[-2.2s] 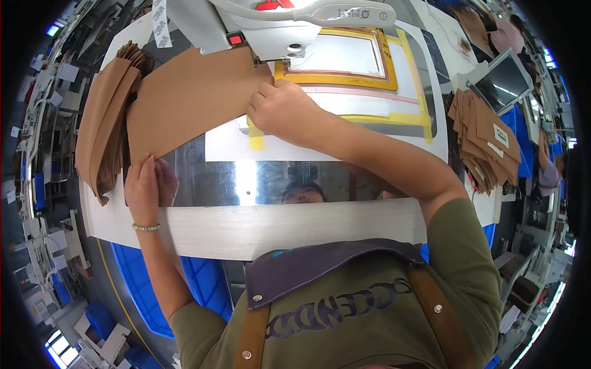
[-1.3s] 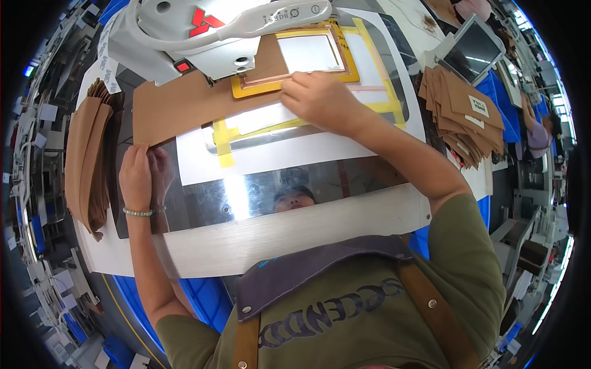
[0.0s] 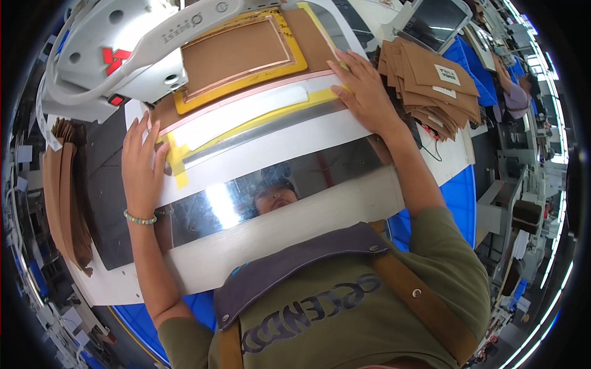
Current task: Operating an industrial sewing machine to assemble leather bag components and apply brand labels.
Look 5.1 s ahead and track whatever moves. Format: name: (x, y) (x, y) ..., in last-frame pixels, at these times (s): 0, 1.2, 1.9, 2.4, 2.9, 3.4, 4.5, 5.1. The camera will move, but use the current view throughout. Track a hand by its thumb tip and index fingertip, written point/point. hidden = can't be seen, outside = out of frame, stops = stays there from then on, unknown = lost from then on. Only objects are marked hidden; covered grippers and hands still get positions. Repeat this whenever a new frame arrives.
brown pocket piece with white label: (440, 72) (440, 72) (440, 72) (434, 67) (431, 75) (384, 32) (223, 66) (227, 62)
left hand: (163, 146)/(158, 122) (169, 146)/(161, 125) (296, 293)/(289, 207) (277, 286)/(260, 201) (248, 285)/(214, 196) (206, 165)/(194, 132) (180, 100)/(188, 79) (164, 99)/(168, 83)
right hand: (335, 89)/(332, 66) (337, 88)/(330, 66) (361, 80)/(357, 64) (445, 73)/(442, 61) (440, 79)/(441, 77) (389, 40)/(385, 27) (224, 64)/(218, 66) (206, 94)/(191, 102)

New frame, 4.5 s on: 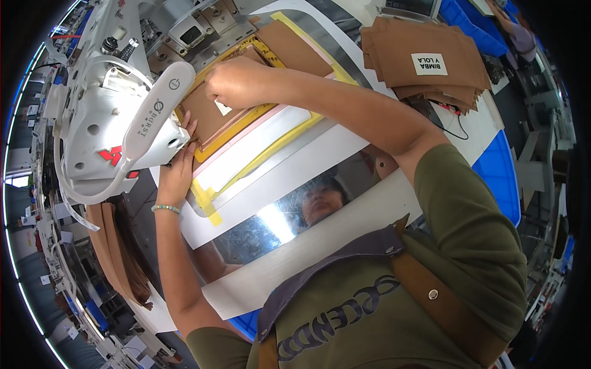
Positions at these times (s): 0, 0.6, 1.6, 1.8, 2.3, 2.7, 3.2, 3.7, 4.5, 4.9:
large brown fabric panel: (242, 94) (242, 94) (242, 94) (242, 94) (242, 94) (242, 94) (242, 94) (242, 94) (242, 94) (262, 127)
brown pocket piece with white label: (224, 100) (228, 93) (229, 90) (228, 90) (229, 92) (231, 89) (233, 86) (239, 97) (249, 133) (257, 131)
left hand: (194, 143)/(196, 122) (182, 143)/(182, 127) (184, 130)/(184, 113) (179, 129)/(178, 115) (181, 131)/(183, 116) (186, 126)/(189, 110) (185, 139)/(185, 118) (176, 146)/(174, 134) (177, 187)/(178, 173) (215, 184)/(216, 165)
right hand: (224, 98)/(220, 101) (217, 131)/(206, 142) (214, 137)/(203, 150) (215, 134)/(202, 148) (217, 131)/(206, 144) (218, 129)/(207, 137) (218, 127)/(206, 136) (215, 115)/(202, 120) (227, 141)/(215, 145) (297, 93)/(280, 87)

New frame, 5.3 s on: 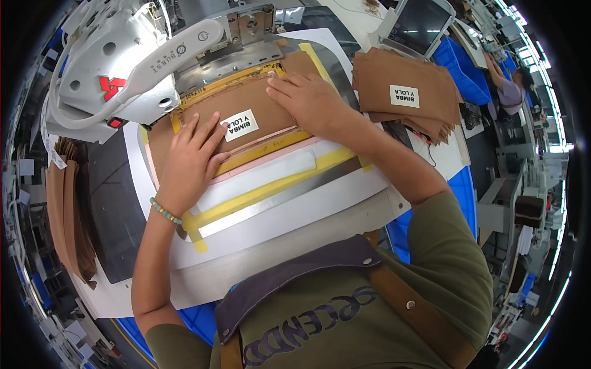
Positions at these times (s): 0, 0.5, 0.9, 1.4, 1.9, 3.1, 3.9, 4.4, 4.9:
large brown fabric panel: (242, 118) (238, 121) (234, 123) (231, 123) (230, 125) (232, 120) (229, 112) (230, 95) (231, 73)
brown pocket piece with white label: (240, 120) (236, 121) (234, 121) (234, 120) (233, 119) (234, 117) (227, 111) (226, 95) (221, 81)
left hand: (219, 154)/(223, 122) (225, 151)/(226, 120) (228, 147)/(226, 117) (246, 137)/(239, 112) (253, 125)/(252, 104) (237, 123)/(246, 106) (245, 137)/(257, 118) (243, 133)/(251, 108) (234, 110)/(237, 91)
right hand: (290, 104)/(271, 90) (290, 102)/(272, 90) (286, 100)/(272, 92) (284, 101)/(267, 94) (279, 104)/(265, 95) (288, 128)/(268, 123) (285, 142)/(271, 137) (281, 124)/(269, 118) (284, 109)/(275, 104)

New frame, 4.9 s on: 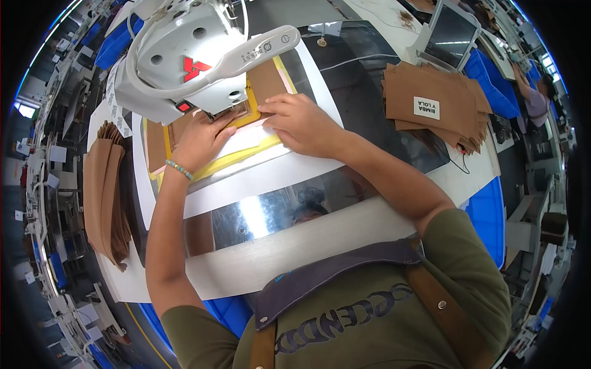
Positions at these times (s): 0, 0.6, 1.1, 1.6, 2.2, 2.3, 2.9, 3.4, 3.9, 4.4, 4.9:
large brown fabric panel: (211, 106) (223, 111) (214, 114) (268, 88) (254, 96) (225, 112) (154, 181) (172, 307) (206, 320) hidden hidden
brown pocket piece with white label: (209, 111) (209, 117) (209, 117) (263, 88) (250, 97) (218, 118) (151, 187) (178, 315) (213, 321) hidden hidden
left hand: (233, 131)/(237, 112) (156, 144)/(155, 130) (160, 144)/(160, 128) (205, 122)/(202, 117) (193, 137)/(191, 130) (170, 166)/(169, 155) (116, 221)/(118, 222) (187, 340)/(184, 342) (186, 327)/(179, 331) (237, 158)/(230, 136) (230, 162)/(228, 150)
right hand: (277, 131)/(267, 126) (265, 161)/(252, 157) outside (294, 172)/(279, 163) (292, 144)/(279, 132) (293, 141)/(280, 130) (295, 133)/(289, 120) (298, 117)/(290, 106) (295, 127)/(292, 114) (295, 142)/(289, 129) (294, 143)/(288, 128)

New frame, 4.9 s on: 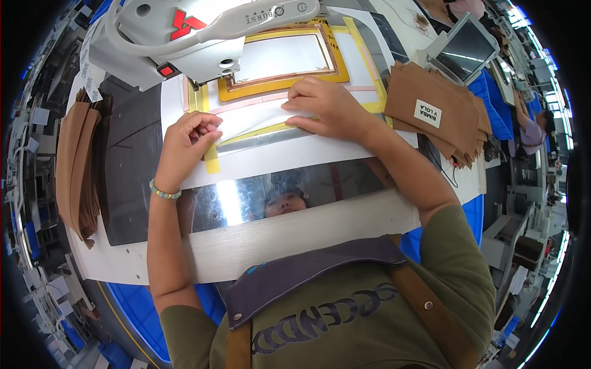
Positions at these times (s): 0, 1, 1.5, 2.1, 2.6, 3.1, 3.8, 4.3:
left hand: (218, 136)/(217, 123) (221, 128)/(217, 105) (235, 135)/(220, 101) (229, 125)/(219, 96) (230, 125)/(220, 98) (228, 123)/(218, 96) (234, 122)/(222, 96) (162, 115)/(153, 98)
right hand: (292, 124)/(287, 108) (277, 68)/(275, 68) (247, 84)/(247, 81) (307, 53)/(306, 53) (325, 70)/(322, 71) (326, 60)/(319, 65) (270, 69)/(259, 75) (307, 70)/(284, 63)

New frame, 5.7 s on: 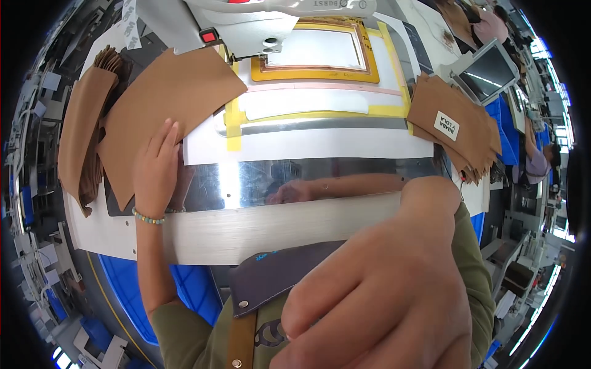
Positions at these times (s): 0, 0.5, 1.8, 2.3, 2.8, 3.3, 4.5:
large brown fabric panel: (164, 111) (162, 112) (158, 96) (264, 61) (318, 51) stops
left hand: (171, 146)/(174, 124) (129, 197)/(125, 190) (99, 165)/(98, 154) (168, 119)/(174, 103) (215, 106)/(229, 87) (216, 109)/(222, 84) (215, 118)/(223, 88)
right hand: (323, 336)/outside (246, 101)/(240, 97) (235, 105)/(235, 105) (352, 96)/(357, 97) (390, 101)/(390, 90) (388, 104)/(390, 87) (387, 105)/(389, 88)

